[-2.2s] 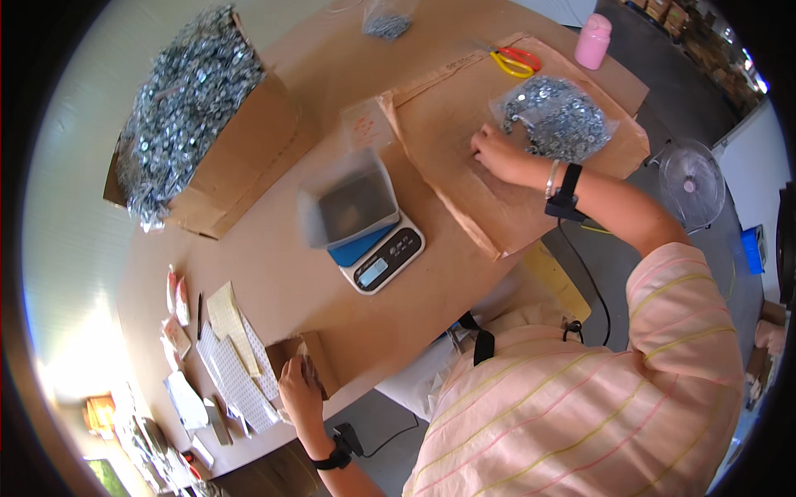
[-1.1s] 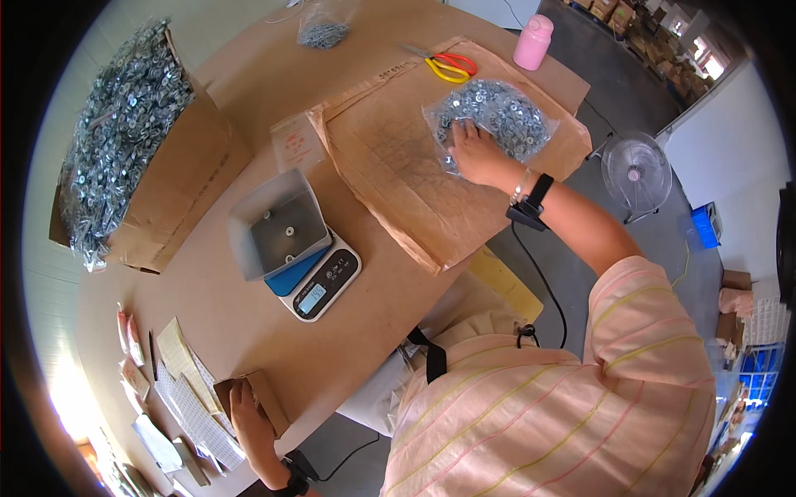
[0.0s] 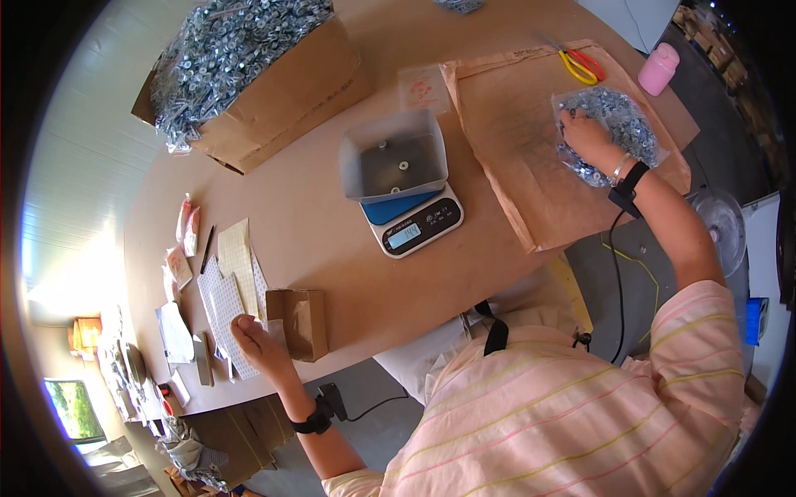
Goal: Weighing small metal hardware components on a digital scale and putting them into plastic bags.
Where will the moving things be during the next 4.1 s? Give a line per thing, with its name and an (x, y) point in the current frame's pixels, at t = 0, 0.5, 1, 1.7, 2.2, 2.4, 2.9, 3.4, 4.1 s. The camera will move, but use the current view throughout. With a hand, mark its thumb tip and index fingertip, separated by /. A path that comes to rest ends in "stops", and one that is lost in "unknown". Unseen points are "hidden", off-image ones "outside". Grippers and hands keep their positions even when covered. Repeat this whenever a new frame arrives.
small clear zip bag: (270, 333) (339, 330) (353, 332) (372, 314) (380, 317) (372, 326) (375, 327) (387, 325) (388, 328)
handful of metal nuts: (573, 122) (519, 102) (402, 132) (386, 164) stops
left hand: (242, 320)/(249, 319) (314, 311)/(316, 315) (333, 315)/(335, 317) (348, 313)/(355, 297) (367, 308)/(364, 309) (363, 319)/(359, 320) (365, 320)/(362, 326) (385, 319)/(370, 332) (392, 323)/(385, 315)
right hand: (569, 129)/(568, 119) (481, 83)/(486, 89) (365, 119)/(378, 139) (525, 146)/(538, 138) (382, 156)/(389, 145) (389, 105)/(389, 98) (449, 98)/(453, 96) (576, 148)/(578, 131) (579, 137)/(575, 131)

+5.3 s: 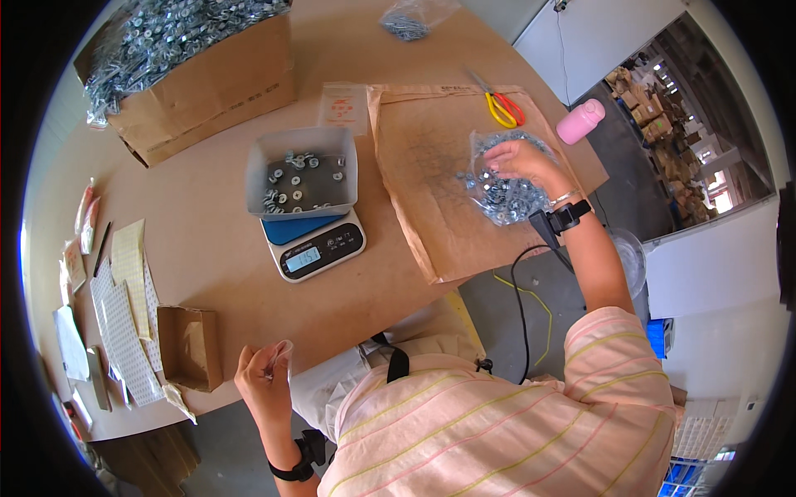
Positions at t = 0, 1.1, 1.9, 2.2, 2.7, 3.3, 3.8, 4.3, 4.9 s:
translucent plastic tub: (301, 173) (313, 167) (230, 279) (241, 297) (303, 176) (293, 185) stops
small clear zip bag: (280, 359) (271, 298) (276, 280) (272, 293) (286, 302) (311, 318) (315, 319) (309, 334) hidden
handful of metal nuts: (291, 180) (295, 176) (208, 317) (241, 320) (280, 321) (312, 322) (315, 323) (311, 338) hidden
left hand: (284, 356)/(279, 346) (282, 293)/(272, 297) (293, 280)/(275, 276) (289, 277)/(274, 267) (315, 291)/(269, 294) (295, 328)/(292, 321) (308, 326)/(302, 321) (300, 340)/(292, 337) (204, 353)/(196, 331)
right hand: (492, 166)/(485, 157) (346, 165)/(340, 169) (274, 326)/(216, 238) (309, 353)/(250, 298) (328, 136)/(331, 130) (330, 309)/(330, 302) (330, 313)/(329, 304) (322, 324)/(326, 317) unknown

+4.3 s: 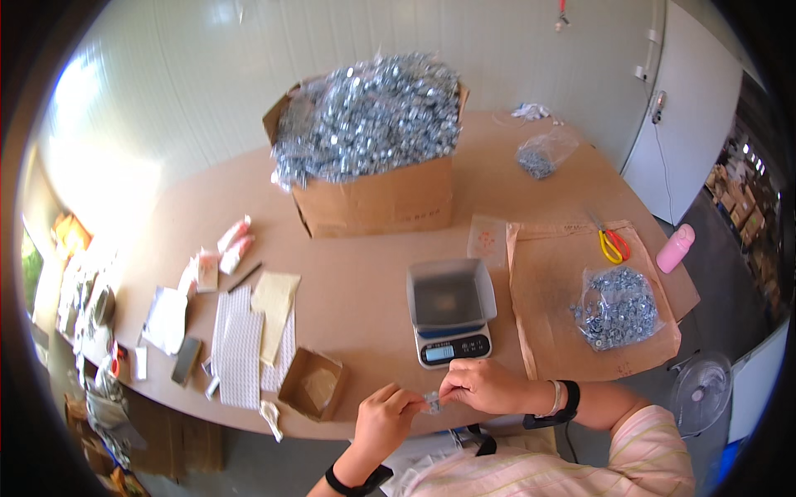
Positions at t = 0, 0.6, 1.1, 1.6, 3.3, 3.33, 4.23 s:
small clear zip bag: (432, 401) (408, 49) hidden hidden hidden hidden hidden
small clear zip bag: hidden hidden hidden hidden (315, 381) (315, 383) (331, 386)
handful of metal nuts: (432, 405) (407, 53) hidden hidden hidden hidden hidden
handful of metal nuts: hidden hidden hidden hidden (559, 268) (544, 265) (452, 297)
left hand: (421, 404)/(416, 400) (317, 391)/(318, 373) (314, 395)/(318, 371) (300, 396)/(302, 386) (311, 372)/(302, 380) (306, 372)/(298, 383) (310, 389)/(325, 369)
right hand: (445, 396)/(450, 393) (432, 46)/(440, 38) (579, 301)/(585, 299) (573, 288)/(582, 272) (550, 255)/(552, 262) (527, 249)/(531, 255) (594, 309)/(596, 301)

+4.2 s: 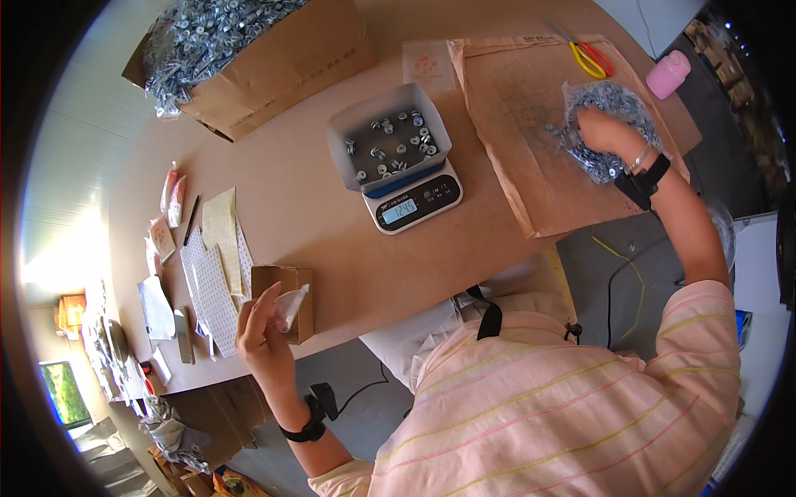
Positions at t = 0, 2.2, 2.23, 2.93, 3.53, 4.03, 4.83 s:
translucent plastic tub: (388, 138) (388, 138) (384, 143) (332, 182) (294, 235) (340, 147) (368, 142)
small clear zip bag: (291, 306) (358, 239) (356, 235) (363, 213) (365, 210) (364, 227) (383, 263)
handful of metal nuts: (396, 145) (396, 145) (396, 145) (355, 176) (317, 244) (367, 227) (390, 260)
left hand: (273, 318)/(275, 290) (366, 240)/(352, 241) (365, 238)/(352, 239) (382, 211)/(367, 218) (383, 211)/(366, 210) (393, 216)/(364, 221) (367, 275)/(365, 270)
right hand: (582, 132)/(582, 123) (431, 84)/(438, 101) (429, 87)/(436, 103) (379, 132)/(377, 69) (359, 247)/(320, 163) (382, 109)/(379, 75) (400, 252)/(396, 242)

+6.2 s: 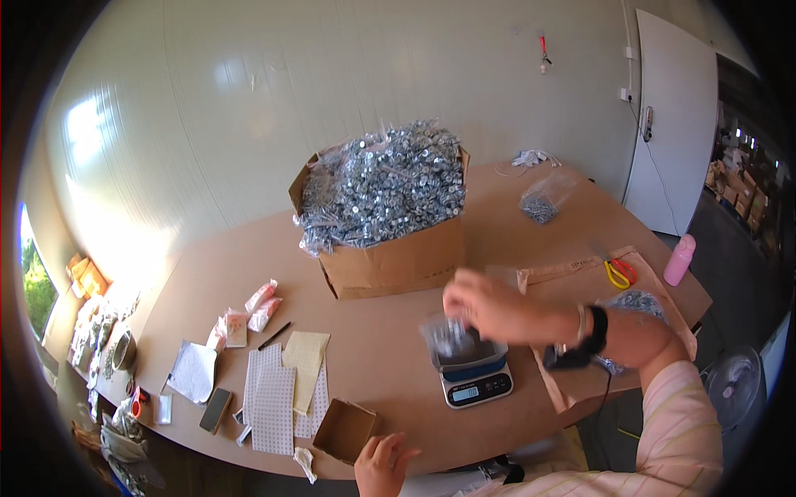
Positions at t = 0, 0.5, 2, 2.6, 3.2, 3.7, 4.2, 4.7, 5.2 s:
translucent plastic tub: (468, 349) (468, 349) (468, 349) (424, 323) (288, 301) (265, 276) (300, 278) stops
digital scale: (476, 383) (476, 383) (461, 385) (431, 374) (304, 350) (266, 314) (295, 305) (321, 303) (321, 303)
large clear bag of metal nuts: (632, 311) (632, 311) (632, 311) (632, 311) (632, 311) (632, 311) (632, 311) (643, 325) (647, 320)
small clear zip bag: (450, 335) (425, 142) hidden hidden hidden hidden hidden hidden hidden
handful of metal nuts: (454, 339) (425, 146) hidden hidden hidden hidden hidden hidden hidden
left hand: (407, 449)/(401, 439) (411, 468)/(405, 458) (425, 378)/(422, 385) (404, 375)/(407, 375) (278, 354)/(286, 354) (254, 327)/(247, 326) (284, 328)/(286, 320) (560, 379)/(567, 350) (573, 359)/(572, 350)
right hand: (448, 308)/(455, 309) (427, 130)/(432, 121) (486, 395)/(489, 364) (459, 379)/(459, 352) (527, 384)/(528, 346) (667, 414)/(672, 407) (641, 405)/(666, 380) (598, 380)/(610, 353) (601, 383)/(611, 362)

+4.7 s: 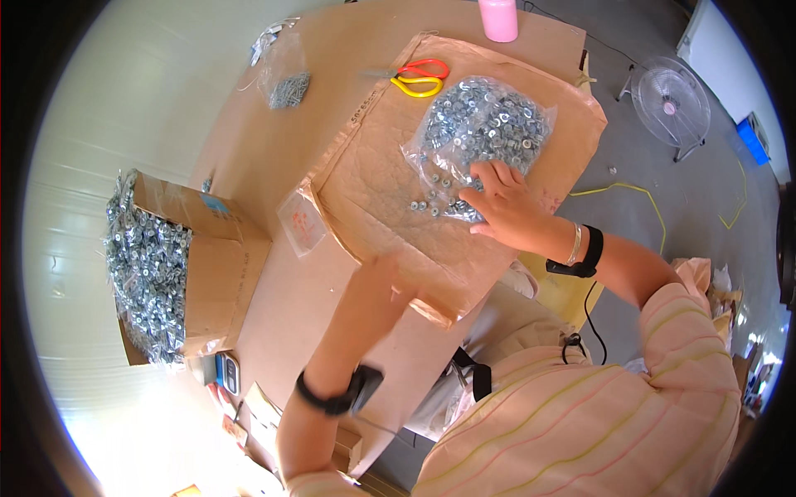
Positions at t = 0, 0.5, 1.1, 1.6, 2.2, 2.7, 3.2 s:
large clear bag of metal nuts: (481, 139) (480, 137) (477, 142) (469, 102) (484, 124) (471, 124) (490, 132)
left hand: (415, 289)/(398, 249) (430, 227)/(420, 218) (413, 184)/(399, 188) (414, 110)/(414, 138) (423, 137)/(428, 161) (430, 152)/(430, 167) (482, 178)/(474, 169)
right hand: (479, 232)/(465, 198) (483, 236)/(475, 207) (478, 235)/(476, 218) (523, 104)/(545, 97) (524, 226)/(530, 212) (492, 160)/(472, 72) (463, 158)/(461, 138)

